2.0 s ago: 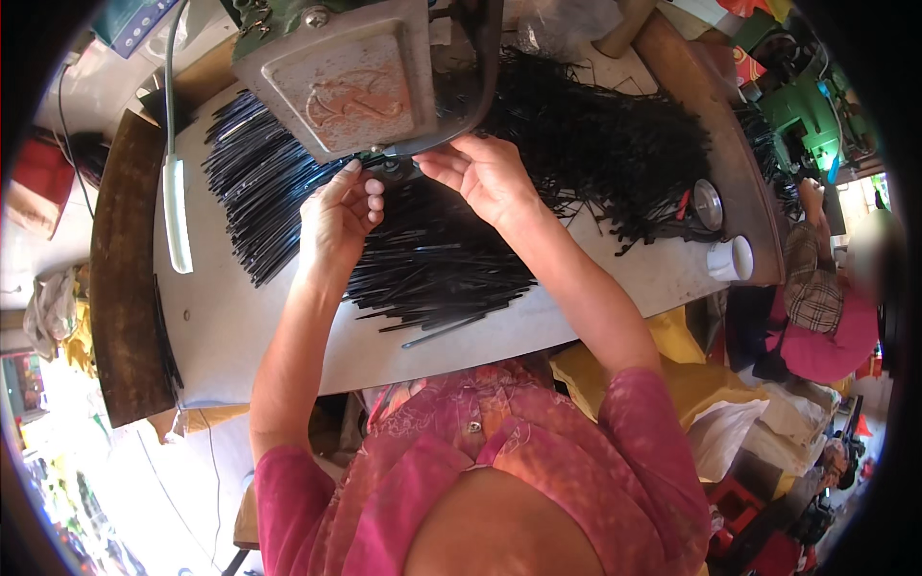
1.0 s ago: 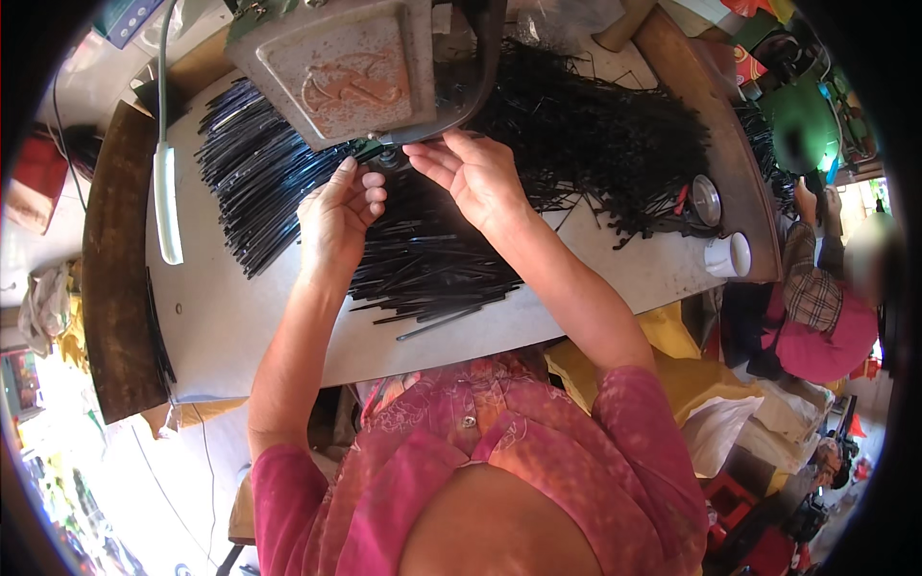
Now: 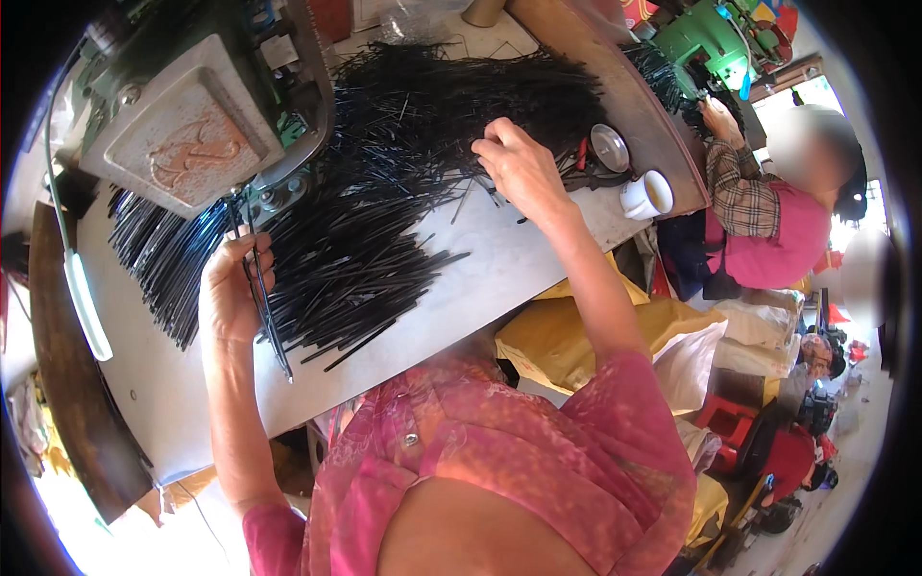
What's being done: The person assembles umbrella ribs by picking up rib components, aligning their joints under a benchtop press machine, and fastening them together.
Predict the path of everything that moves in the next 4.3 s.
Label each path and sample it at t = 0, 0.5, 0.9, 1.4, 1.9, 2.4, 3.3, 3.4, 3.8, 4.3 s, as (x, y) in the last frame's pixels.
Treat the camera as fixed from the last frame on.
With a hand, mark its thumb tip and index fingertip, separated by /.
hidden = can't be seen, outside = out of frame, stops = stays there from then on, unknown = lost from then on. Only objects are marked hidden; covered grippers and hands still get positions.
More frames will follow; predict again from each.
black folding umbrella rib assembly: (262, 295) (253, 312) (251, 310) (254, 305) (259, 301) (261, 300) (269, 295) stops
thin black umbrella rod: hidden hidden (381, 248) (373, 244) (371, 246) (367, 249) (329, 283) (327, 285) (311, 291) (303, 295)
left hand: (243, 236)/(248, 233) (259, 242)/(260, 248) (261, 239)/(258, 233) (269, 236)/(263, 214) (273, 236)/(265, 213) (274, 236)/(267, 212) (274, 227)/(276, 239) (274, 226)/(275, 238) (268, 218)/(258, 227) (268, 222)/(259, 229)
right hand: (484, 159)/(479, 148) (441, 156)/(421, 140) (301, 213)/(291, 196) (284, 193)/(288, 205) (281, 196)/(285, 208) (280, 195)/(283, 207) (274, 201)/(277, 214) (272, 201)/(275, 214) (270, 201)/(272, 214) (359, 154)/(356, 157)

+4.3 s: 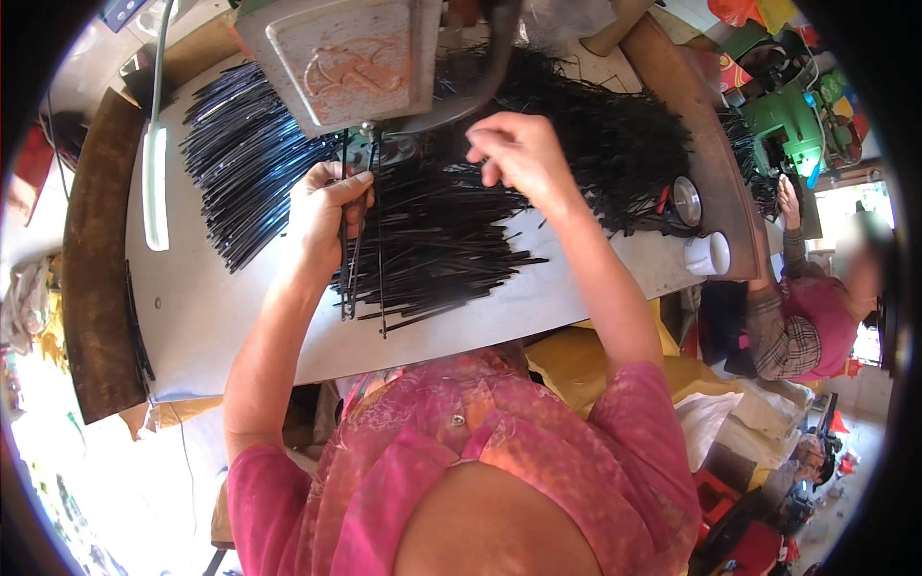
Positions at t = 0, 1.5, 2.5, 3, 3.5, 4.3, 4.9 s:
black folding umbrella rib assembly: (353, 238) (188, 311) stops
black folding umbrella rib assembly: hidden (444, 182) (392, 153) (387, 159) (429, 142) (422, 135) (423, 135)
black umbrella strut: hidden (356, 185) (349, 164) (392, 187) hidden hidden hidden
black channel umbrella rib: hidden hidden hidden hidden (258, 199) (307, 174) (314, 164)
left hand: (367, 172)/(355, 176) (345, 192)/(344, 183) (344, 171)/(345, 159) (399, 209)/(395, 193) (293, 205)/(291, 200) (317, 187)/(322, 163) (322, 176)/(325, 155)
right hand: (473, 136)/(467, 139) (435, 159)/(424, 155) (392, 153)/(381, 163) (389, 154)/(384, 169) (434, 133)/(427, 140) (429, 127)/(425, 131) (429, 122)/(425, 126)

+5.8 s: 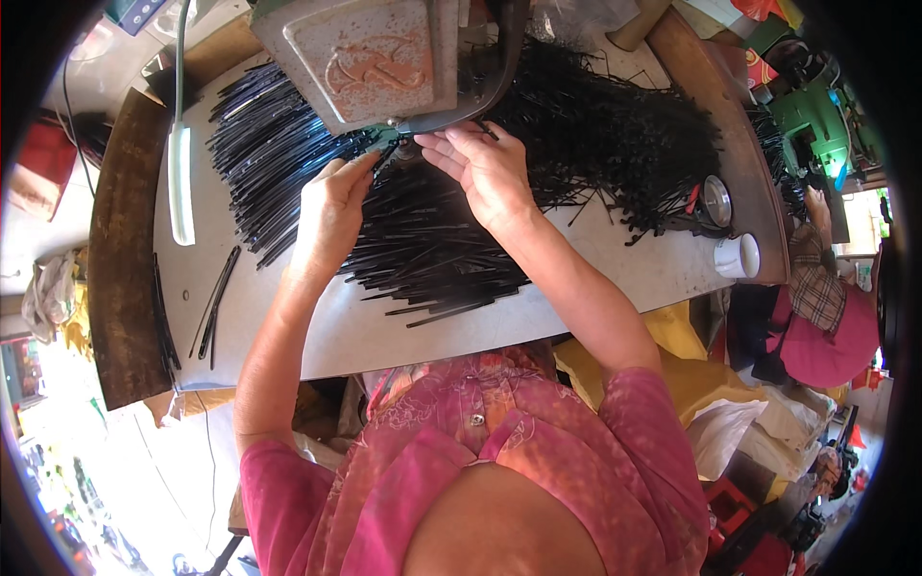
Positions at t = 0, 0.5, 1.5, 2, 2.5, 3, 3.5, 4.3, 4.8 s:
black folding umbrella rib assembly: (444, 131) (363, 186) (402, 132) (403, 138) (399, 140) (406, 139) (431, 164) (354, 256) (354, 263)
black channel umbrella rib: (367, 168) (335, 229) hidden hidden hidden hidden hidden hidden hidden
left hand: (370, 180)/(376, 156) (348, 212)/(351, 218) (362, 157)/(375, 167) (358, 139)/(368, 147) (357, 140)/(371, 149) (367, 147)/(378, 155) (359, 153)/(371, 159) (356, 183)/(363, 184) (365, 187)/(371, 191)
right hand: (452, 124)/(444, 122) (436, 155)/(439, 165) (466, 113)/(453, 115) (464, 118)/(451, 123) (464, 119)/(453, 122) (464, 119)/(451, 122) (619, 161)/(612, 148) (602, 158)/(601, 141) (625, 172)/(620, 157)

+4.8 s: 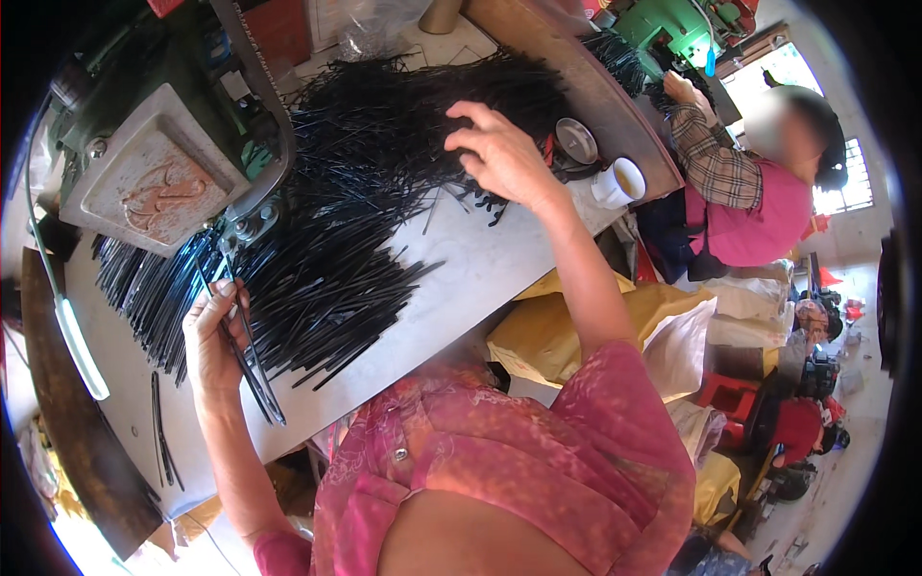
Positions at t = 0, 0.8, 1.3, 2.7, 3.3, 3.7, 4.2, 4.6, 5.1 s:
black folding umbrella rib assembly: (245, 353) (255, 361) (248, 342) (246, 338) (260, 322) (254, 322) (242, 325) (168, 378) (138, 414)
thin black umbrella rod: hidden hidden (350, 267) (337, 284) (313, 300) (309, 302) (280, 328) hidden hidden
left hand: (226, 281)/(235, 281) (248, 288)/(242, 266) (246, 270)/(239, 244) (247, 265)/(250, 273) (254, 247)/(256, 258) (248, 248)/(250, 256) (241, 251)/(231, 258) (169, 335)/(154, 314) (282, 297)/(282, 285)
right hand: (467, 155)/(456, 143) (282, 262)/(277, 247) (260, 224)/(264, 229) (265, 234)/(269, 244) (252, 230)/(257, 243) (249, 230)/(255, 243) (313, 198)/(316, 201) (383, 178)/(382, 173) (378, 186)/(372, 182)

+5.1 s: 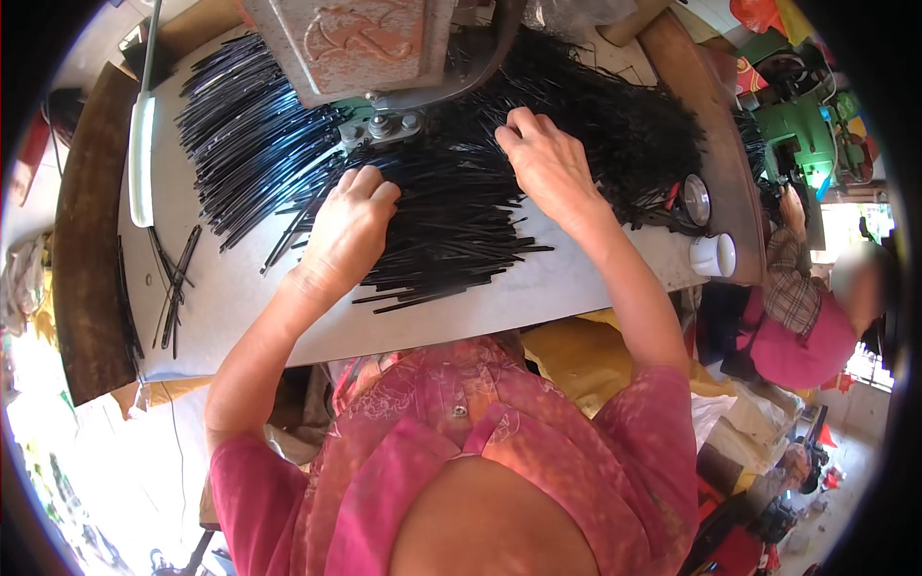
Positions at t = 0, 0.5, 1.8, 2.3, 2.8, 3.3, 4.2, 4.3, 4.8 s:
black folding umbrella rib assembly: (179, 289) (179, 289) (179, 289) (179, 289) (179, 289) (179, 289) (179, 289) (175, 307) (137, 311)
black folding umbrella rib assembly: (169, 262) (169, 262) (169, 262) (169, 262) (169, 262) (169, 262) (169, 262) (151, 249) (129, 294)
black folding umbrella rib assembly: hidden (478, 141) (405, 133) (399, 126) (397, 123) (399, 126) (429, 155) (426, 155) (469, 151)
black umbrella strut: (383, 193) (369, 183) (346, 138) (354, 137) (353, 136) (355, 138) hidden hidden hidden
left hand: (386, 208)/(393, 197) (370, 191)/(369, 188) (338, 157)/(338, 140) (349, 152)/(350, 132) (348, 149)/(351, 129) (352, 150)/(355, 130) (240, 205)/(229, 193) (204, 243)/(190, 227) (135, 302)/(132, 298)
right hand: (521, 151)/(519, 144) (484, 141)/(486, 136) (408, 147)/(408, 151) (405, 136)/(402, 138) (403, 133)/(399, 139) (404, 134)/(402, 142) (420, 132)/(419, 145) (420, 131)/(418, 144) (460, 128)/(458, 140)

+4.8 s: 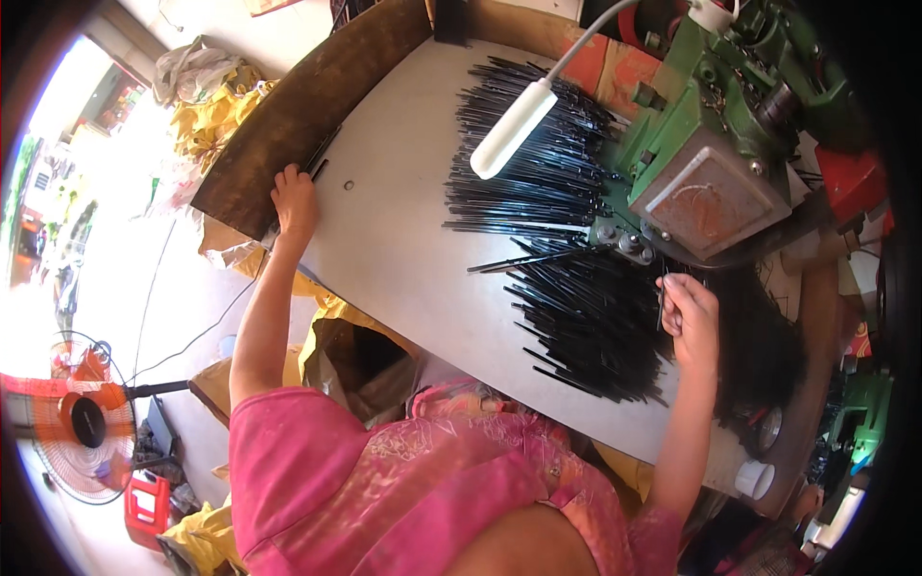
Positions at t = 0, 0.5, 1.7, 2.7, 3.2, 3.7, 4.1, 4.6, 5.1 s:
black folding umbrella rib assembly: (300, 194) (323, 193) stops
black folding umbrella rib assembly: (663, 300) (677, 311) (663, 255) (650, 248) (584, 287) (596, 299) (640, 243) (630, 232) (628, 231)
black channel umbrella rib: hidden hidden (589, 225) (590, 222) (550, 311) (555, 315) hidden hidden hidden
left hand: (305, 186)/(304, 180) (375, 166)/(377, 152) (590, 235)/(595, 220) (582, 233)/(601, 221) (584, 283)/(574, 300) (598, 296)/(589, 313) (612, 304)/(605, 297) (600, 203)/(602, 221) (600, 208)/(601, 228)
right hand: (668, 279)/(660, 285) (684, 284)/(675, 289) (671, 253)/(665, 249) (669, 250)/(661, 247) (613, 277)/(609, 283) (649, 276)/(635, 274) (679, 260)/(668, 251) stops

